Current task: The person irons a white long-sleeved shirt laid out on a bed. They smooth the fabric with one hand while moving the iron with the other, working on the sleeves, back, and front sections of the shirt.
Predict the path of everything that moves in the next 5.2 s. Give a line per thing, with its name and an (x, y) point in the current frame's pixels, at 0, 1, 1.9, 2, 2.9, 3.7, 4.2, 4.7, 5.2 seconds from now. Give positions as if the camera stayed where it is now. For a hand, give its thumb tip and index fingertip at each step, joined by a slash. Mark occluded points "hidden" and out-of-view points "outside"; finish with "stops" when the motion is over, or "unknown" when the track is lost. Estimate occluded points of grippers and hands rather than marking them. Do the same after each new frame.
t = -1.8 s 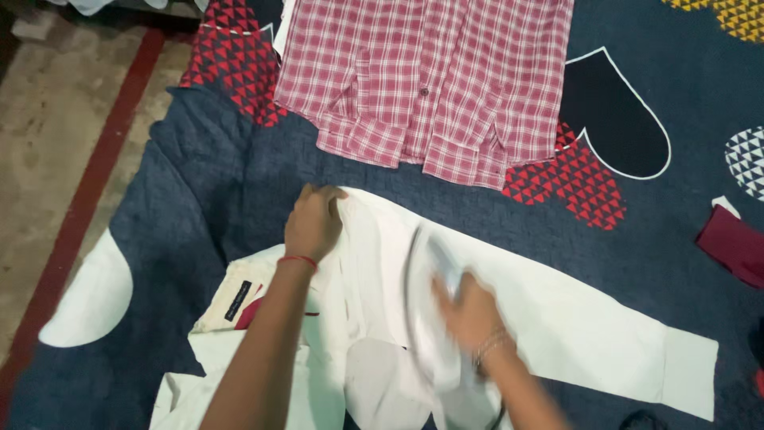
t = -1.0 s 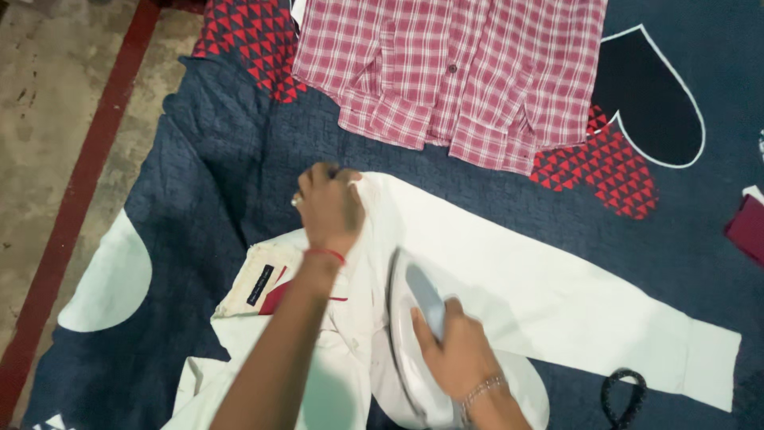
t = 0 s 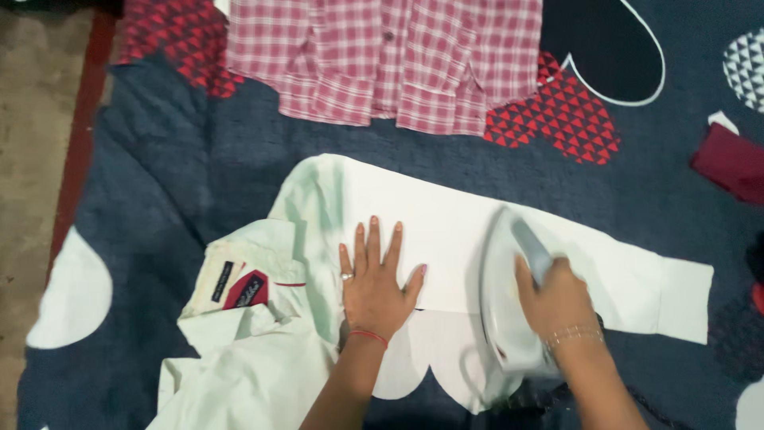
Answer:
white and grey corded iron: (519, 289) (696, 327) outside outside hidden outside outside hidden hidden
white long-sleeved shirt: (322, 293) (322, 293) (322, 293) (322, 293) (309, 359) (360, 321) (374, 350) hidden hidden
left hand: (422, 266)/(397, 223) (495, 338)/(489, 295) (502, 349)/(486, 312) (505, 349)/(487, 311) (240, 342)/(214, 342) (397, 214)/(416, 192) (397, 248)/(397, 231) unknown
right hand: (520, 262)/(552, 272) (755, 315)/outside outside outside (413, 297)/(413, 281) (424, 360)/(447, 373) (432, 388)/(417, 371) unknown

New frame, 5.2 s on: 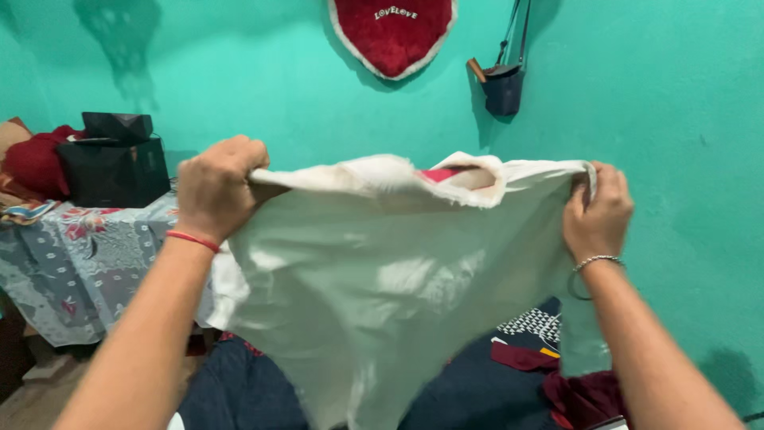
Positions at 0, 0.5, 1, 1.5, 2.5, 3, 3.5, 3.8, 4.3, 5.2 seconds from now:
white long-sleeved shirt: (400, 275) (413, 262) (406, 211) (402, 307) (403, 328) (390, 378) (412, 405) stops
left hand: (267, 165)/(258, 168) (245, 141)/(229, 131) (226, 119)/(222, 111) (310, 226)/(308, 225) (385, 297)/(384, 284) (480, 367)/(472, 360) (335, 338)/(320, 330) (410, 341)/(409, 324) (363, 299)/(354, 284) (342, 411)/(322, 389)
right hand: (582, 181)/(585, 173) (612, 161)/(611, 169) (602, 172)/(603, 174) (491, 252)/(496, 252) (479, 302)/(483, 292) (508, 313)/(518, 311) (447, 339)/(462, 325) (411, 345)/(410, 326) (440, 308)/(449, 295) (448, 416)/(473, 398)

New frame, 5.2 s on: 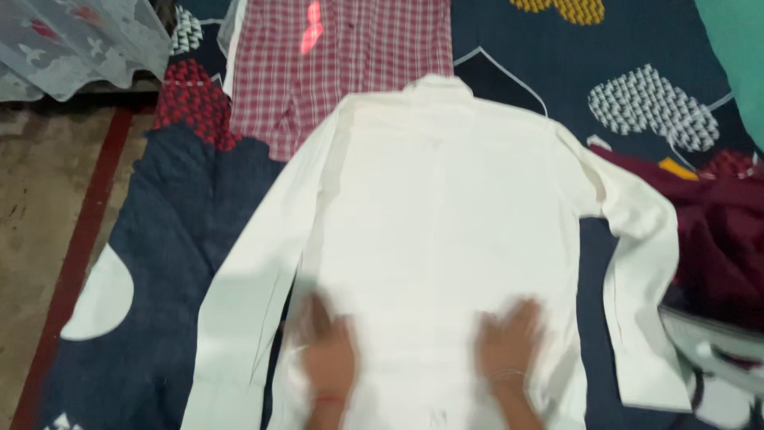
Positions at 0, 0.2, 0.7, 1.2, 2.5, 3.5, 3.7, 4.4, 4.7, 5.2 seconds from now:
white and grey corded iron: (716, 349) (716, 349) (716, 349) (716, 349) outside (580, 357) outside outside (548, 348) outside
left hand: (345, 320)/(317, 296) (387, 348)/(365, 312) (345, 399)/(310, 364) outside/(428, 387) outside/(443, 385) outside/(421, 373) outside/(418, 377) outside/(357, 386) outside/(360, 383) outside/(351, 384)
right hand: (484, 317)/(523, 299) (433, 351)/(460, 319) (466, 402)/(512, 370) (574, 416)/(595, 389) outside/(690, 417) (601, 326)/(620, 347) outside outside (562, 324)/(587, 337) (521, 425)/outside

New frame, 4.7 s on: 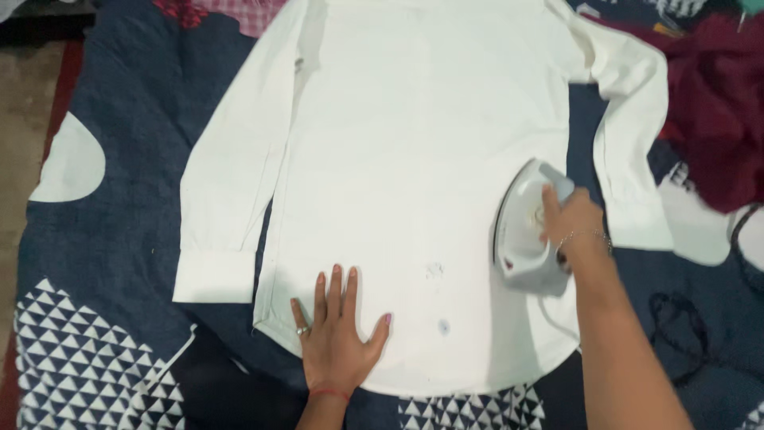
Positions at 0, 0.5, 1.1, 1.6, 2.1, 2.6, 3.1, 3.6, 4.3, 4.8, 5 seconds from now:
white and grey corded iron: (534, 227) (503, 317) (476, 340) (391, 328) (367, 255) (311, 200) (284, 236) (281, 282) (373, 182) (361, 137) (354, 205)
left hand: (387, 314)/(354, 264) (379, 313)/(345, 263) (401, 320)/(390, 305) (411, 330)/(408, 309) (382, 245)/(374, 233) (323, 182)/(325, 187) (294, 223)/(293, 223) (298, 284)/(281, 268) (390, 146)/(380, 146) (372, 105)/(363, 113) (364, 182)/(350, 178)
right hand: (546, 191)/(570, 207) (513, 290)/(536, 305) (486, 312)/(496, 335) (443, 250)/(446, 219) (425, 269)/(442, 230) (421, 281)/(440, 236) (422, 282)/(443, 241) (422, 283)/(442, 243) (425, 283)/(454, 239) (429, 194)/(450, 165) (428, 184)/(447, 152)

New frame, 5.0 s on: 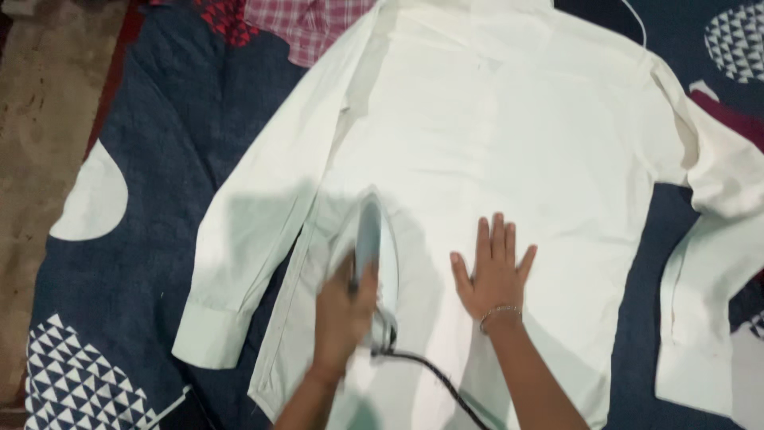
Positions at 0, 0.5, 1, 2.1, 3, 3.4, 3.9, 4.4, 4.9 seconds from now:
white and grey corded iron: (364, 275) (358, 170) (380, 169) (400, 246) (418, 68) (424, 54) (410, 110) (456, 159) (479, 158)
white long-sleeved shirt: (472, 221) (472, 221) (472, 221) (472, 221) (483, 161) (493, 127) (485, 154) stops
left hand: (375, 263)/(365, 244) (366, 152)/(365, 156) (400, 153)/(396, 162) (406, 251)/(399, 232) (439, 51)/(432, 58) (443, 30)/(431, 33) (433, 95)/(415, 92) (475, 145)/(461, 139) (500, 154)/(487, 146)
right hand: (456, 250)/(487, 215) (457, 254)/(487, 219) (458, 259)/(482, 224) (477, 256)/(488, 227) (448, 20)/(434, 17) (465, 2)/outside (459, 43)/(463, 17) (509, 94)/(526, 59) (541, 95)/(565, 63)

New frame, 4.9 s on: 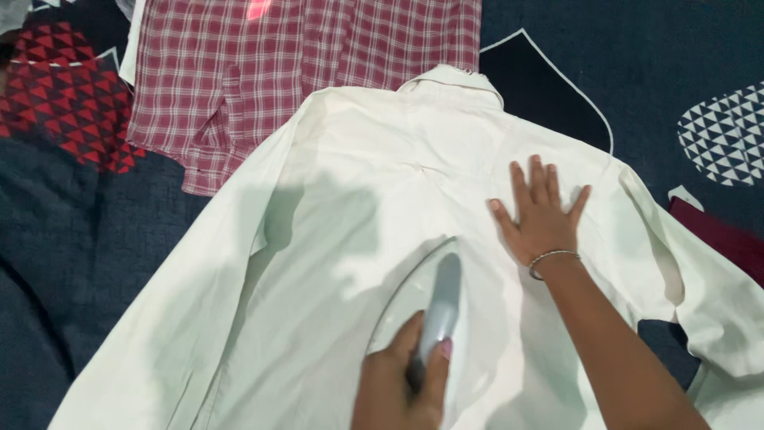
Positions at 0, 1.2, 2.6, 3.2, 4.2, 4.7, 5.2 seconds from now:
white and grey corded iron: (420, 334) (547, 274) outside outside (390, 388) (309, 376) outside
left hand: (448, 338)/(431, 309) (593, 261)/(572, 254) outside outside (424, 379)/(408, 354) (348, 397)/(315, 347) outside
right hand: (494, 202)/(517, 163) (601, 270)/(618, 231) outside outside outside outside/(477, 391) outside/(479, 398)

